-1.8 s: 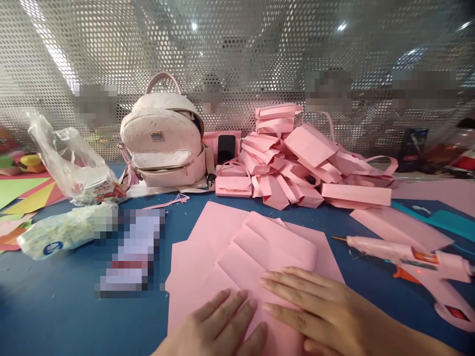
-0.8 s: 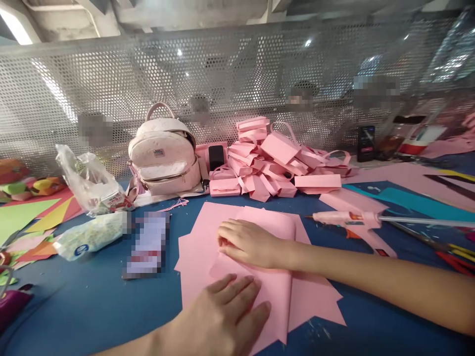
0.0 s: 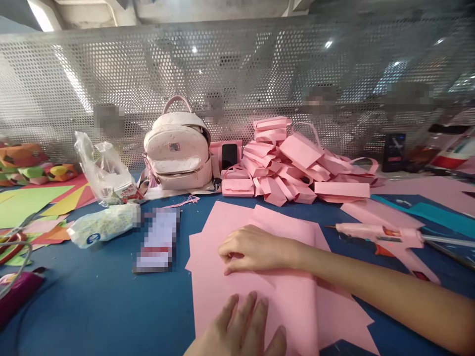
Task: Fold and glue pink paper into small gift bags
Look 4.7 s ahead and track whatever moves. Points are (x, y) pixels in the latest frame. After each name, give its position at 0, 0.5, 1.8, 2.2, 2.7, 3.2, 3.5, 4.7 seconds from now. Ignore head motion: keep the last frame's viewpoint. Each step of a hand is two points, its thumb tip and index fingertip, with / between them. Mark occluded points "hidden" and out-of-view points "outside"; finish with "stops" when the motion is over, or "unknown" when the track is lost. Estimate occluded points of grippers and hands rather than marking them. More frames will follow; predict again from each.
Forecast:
creased pink paper sheet: (273, 279) (273, 280) (274, 275) (275, 276) (275, 268) (276, 269) (276, 271) (274, 274)
left hand: (273, 338)/(279, 321) (265, 334)/(275, 313) (266, 336)/(278, 318) (261, 344)/(276, 323) outside/(300, 337) outside outside outside
right hand: (225, 274)/(239, 265) (224, 276)/(232, 272) (222, 279)/(228, 273) (220, 278)/(221, 269) (222, 272)/(218, 268) (221, 271)/(216, 269) (223, 270)/(217, 269) (220, 278)/(221, 270)

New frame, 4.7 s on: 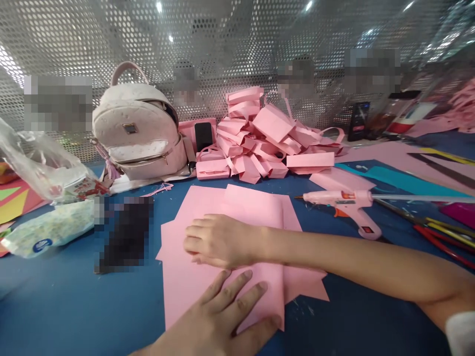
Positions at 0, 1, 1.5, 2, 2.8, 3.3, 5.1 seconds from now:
creased pink paper sheet: (243, 247) (246, 247) (249, 245) (247, 248) (247, 252) (247, 261) (268, 269)
right hand: (190, 260)/(193, 252) (313, 333)/(275, 310) (305, 263)/(279, 257) (299, 233)/(283, 220) (300, 239)/(282, 223) unknown

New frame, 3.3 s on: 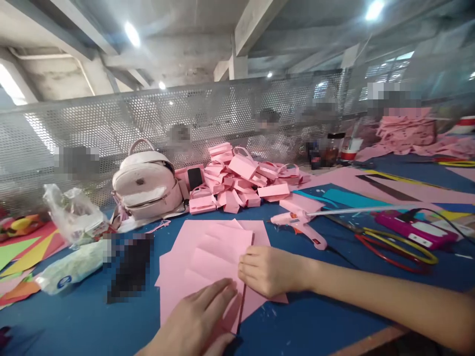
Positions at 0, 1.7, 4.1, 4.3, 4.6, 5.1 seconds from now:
creased pink paper sheet: (217, 269) (237, 278) (228, 281) (232, 284) (231, 283) (235, 289)
left hand: (231, 332)/(238, 285) (231, 344)/(242, 280) unknown

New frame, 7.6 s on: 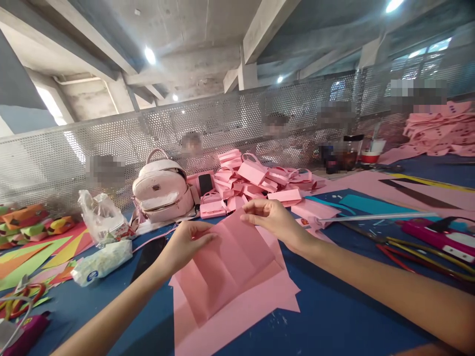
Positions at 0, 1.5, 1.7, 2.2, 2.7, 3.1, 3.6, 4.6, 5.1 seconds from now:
creased pink paper sheet: (224, 261) (232, 282) (232, 286) (237, 280) (239, 276) (236, 277) (229, 281) (229, 281) (231, 285)
left hand: (219, 233)/(216, 247) (199, 262)/(195, 267) (188, 267)/(198, 261) (212, 274)/(233, 278) (262, 283)/(283, 275) (253, 334)/(265, 290) outside/(215, 333) unknown
right hand: (238, 217)/(240, 213) (244, 230)/(239, 231) (241, 235)/(237, 238) (237, 247)/(230, 249) (238, 249)/(230, 249) (236, 248)/(229, 249) (236, 249)/(228, 250) (221, 266)/(211, 247) (214, 269)/(213, 252)

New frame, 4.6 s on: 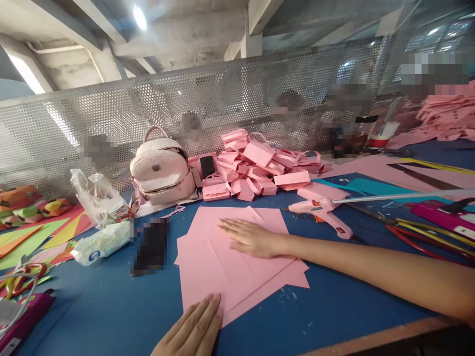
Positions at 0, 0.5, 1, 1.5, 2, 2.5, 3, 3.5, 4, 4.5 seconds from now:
creased pink paper sheet: (237, 261) (240, 264) (243, 272) (235, 269) (233, 250) (213, 227) (229, 240) (230, 238) (228, 239) (226, 240)
right hand: (229, 246)/(217, 228) (222, 249)/(219, 234) (225, 240)/(225, 234) (222, 237)/(220, 228) (226, 215)/(234, 219) (219, 248)/(214, 229) (236, 252)/(241, 252) (255, 247)/(263, 251) (247, 239)/(263, 242) (249, 241)/(262, 248)

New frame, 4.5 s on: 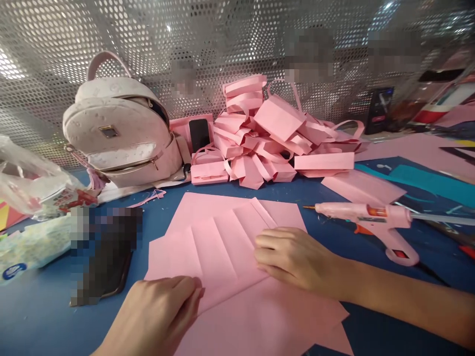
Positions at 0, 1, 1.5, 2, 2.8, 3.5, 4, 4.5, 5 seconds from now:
creased pink paper sheet: (220, 252) (224, 251) (223, 255) (226, 255) (230, 249) (226, 253) stops
left hand: (195, 286)/(185, 310) (209, 311)/(233, 287) (169, 350)/(192, 307) (225, 326)/(242, 299) (247, 301)/(273, 276) (192, 289)/(189, 311) (209, 299)/(232, 279) (225, 315)/(245, 284) (216, 307)/(243, 286)
right hand: (256, 261)/(274, 269) (260, 261)/(272, 270) (261, 256)/(272, 270) (257, 261)/(269, 268) (271, 244)/(284, 256) (267, 249)/(273, 258) (281, 247)/(272, 258) (291, 307)/(262, 287) (329, 276)/(292, 260)

